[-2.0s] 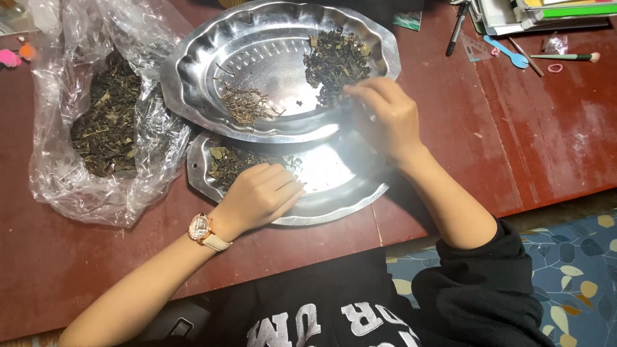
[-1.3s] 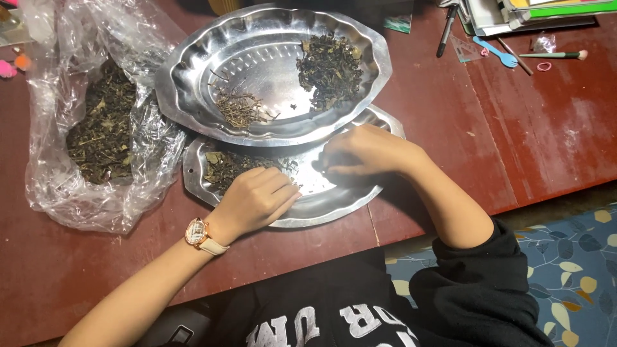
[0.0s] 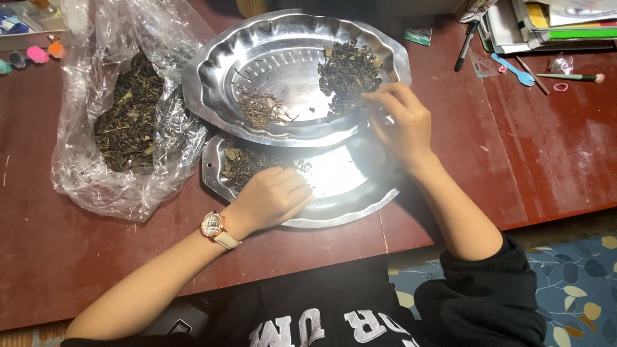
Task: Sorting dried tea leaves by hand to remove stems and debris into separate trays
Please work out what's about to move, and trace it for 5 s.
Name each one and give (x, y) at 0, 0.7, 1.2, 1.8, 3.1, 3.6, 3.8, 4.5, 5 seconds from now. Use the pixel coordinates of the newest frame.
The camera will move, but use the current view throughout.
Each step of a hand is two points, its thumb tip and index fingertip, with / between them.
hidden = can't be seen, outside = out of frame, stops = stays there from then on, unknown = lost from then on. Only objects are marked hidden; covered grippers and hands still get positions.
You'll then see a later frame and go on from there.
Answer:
loose dried tea leaves: (251, 166) (288, 187) (277, 192) (306, 182) (317, 184) (324, 178) (321, 179) (336, 174) (336, 174)
left hand: (313, 196)/(299, 197) (290, 163)/(280, 162) (286, 158)/(276, 162) (286, 158)/(276, 166) (287, 165)/(276, 175) (290, 168)/(278, 173) (289, 167)/(278, 173) (290, 167)/(278, 174) (295, 169)/(273, 180)
right hand: (371, 107)/(366, 98) (311, 196)/(298, 160) (287, 204)/(277, 170) (337, 187)/(337, 179) (334, 179)/(331, 174) (339, 169)/(335, 169) (336, 174)/(335, 173) (335, 160)/(331, 160) (374, 97)/(377, 77)

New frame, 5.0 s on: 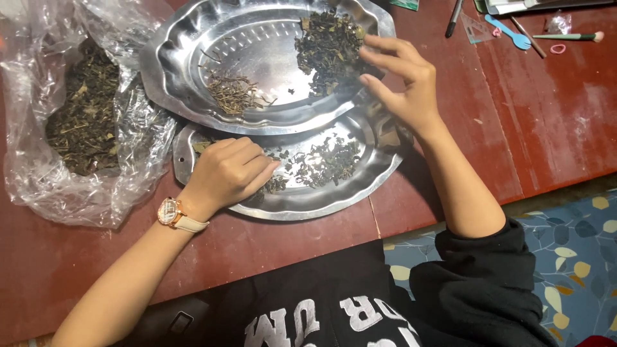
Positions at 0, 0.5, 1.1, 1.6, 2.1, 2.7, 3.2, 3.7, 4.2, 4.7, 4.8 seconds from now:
loose dried tea leaves: (328, 163) (315, 170) (319, 164) (319, 164) (311, 167) (319, 166) stops
right hand: (359, 75)/(361, 52) (331, 189)/(323, 169) (330, 140)/(318, 136) (358, 91)/(361, 64) (323, 168)/(330, 156) (330, 153)/(318, 146) (332, 153)/(327, 145) (334, 162)/(338, 157) (328, 167)/(332, 160) (336, 171)/(334, 161) (337, 168)/(334, 159)

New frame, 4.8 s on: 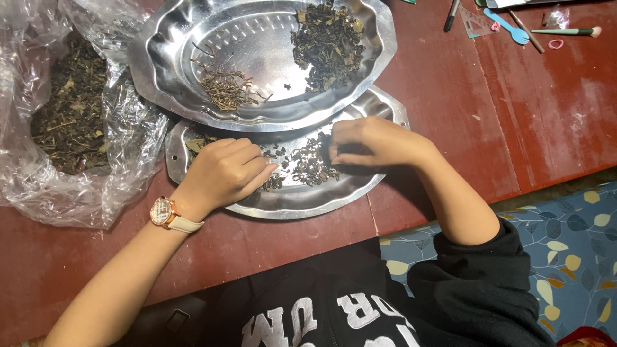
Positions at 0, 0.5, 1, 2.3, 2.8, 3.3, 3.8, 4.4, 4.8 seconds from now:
right hand: (334, 165)/(331, 155) (336, 168)/(332, 157) (335, 150)/(339, 149) (361, 138)/(357, 126) (355, 147)/(352, 129) (363, 130)/(359, 117) (361, 145)/(351, 127) (357, 102)/(363, 99) (331, 180)/(326, 141)

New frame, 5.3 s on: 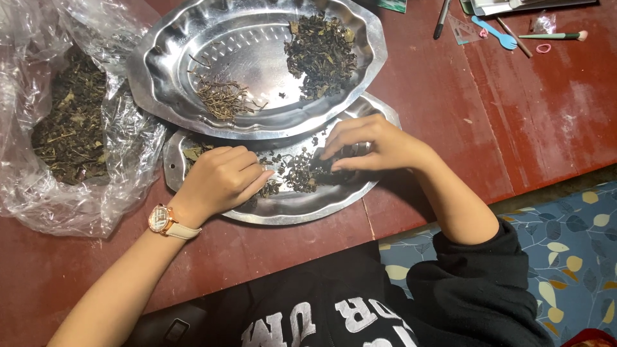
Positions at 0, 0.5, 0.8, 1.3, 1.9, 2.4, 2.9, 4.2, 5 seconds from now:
loose dried tea leaves: (305, 172) (307, 172) (296, 185) (288, 188) (288, 188) (288, 188) (288, 188) (288, 188) (294, 183)
left hand: (267, 170)/(252, 178) (279, 181)/(272, 175) (292, 194)/(292, 176) (281, 183)/(287, 170) (278, 181)/(280, 158) (278, 183)/(282, 156) (277, 182)/(286, 160) (301, 232)/(302, 214) (285, 190)/(283, 180)
right hand: (328, 170)/(322, 163) (333, 185)/(323, 162) (305, 189)/(303, 181) (314, 167)/(311, 164) (300, 170)/(296, 167) (289, 172)/(280, 170) (289, 170)/(289, 171) (351, 74)/(346, 71) (305, 192)/(299, 174)

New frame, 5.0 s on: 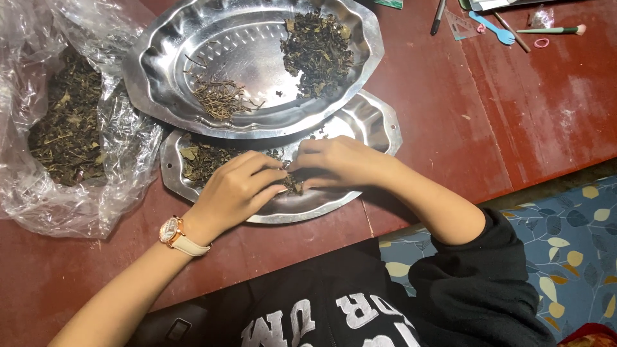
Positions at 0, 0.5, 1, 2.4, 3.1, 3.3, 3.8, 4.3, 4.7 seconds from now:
loose dried tea leaves: (291, 180) (288, 179) (288, 179) (275, 178) (270, 177) (271, 178) (283, 174) (274, 178) (274, 178)
thin brown tea stem: (287, 172) (286, 177) (287, 174) (217, 114) hidden hidden hidden hidden hidden
thin brown tea stem: hidden hidden hidden hidden hidden hidden (295, 186) (282, 173) (212, 113)
left hand: (283, 187)/(281, 178) (276, 183)/(279, 184) (274, 177)/(280, 180) (208, 114)/(213, 112) (224, 124)/(224, 123) (240, 136)/(241, 135) (295, 190)/(290, 185) (278, 173)/(277, 176) (205, 114)/(202, 116)
right hand: (303, 189)/(297, 172) (305, 174)/(296, 168) (305, 178)/(310, 174) (322, 130)/(319, 124) (313, 182)/(305, 173) (314, 176)/(304, 168) (299, 183)/(302, 182) (302, 170)/(300, 166) (345, 151)/(333, 132)

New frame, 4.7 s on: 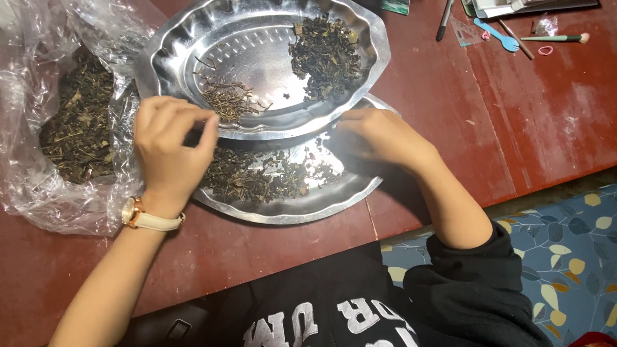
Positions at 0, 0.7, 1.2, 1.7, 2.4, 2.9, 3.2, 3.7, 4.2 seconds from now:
loose dried tea leaves: (274, 178) (274, 178) (284, 177) (290, 182) (290, 182) (271, 178) (274, 178) (294, 176) (294, 176)
thin brown tea stem: hidden hidden hidden (300, 174) (287, 175) (214, 112) hidden hidden hidden
left hand: (212, 115)/(209, 117) (256, 144)/(257, 142) (264, 152)/(266, 151) (292, 190)/(297, 168) (283, 179)/(280, 165) (219, 113)/(206, 108) (240, 126)/(233, 125) (266, 153)/(266, 155) (283, 184)/(282, 187)
right hand: (349, 155)/(337, 136) (333, 160)/(329, 148) (337, 164)/(331, 149) (309, 178)/(318, 173) (306, 180)/(307, 176) (324, 184)/(318, 159) (321, 177)/(316, 163) (326, 167)/(319, 158) (363, 85)/(362, 65)

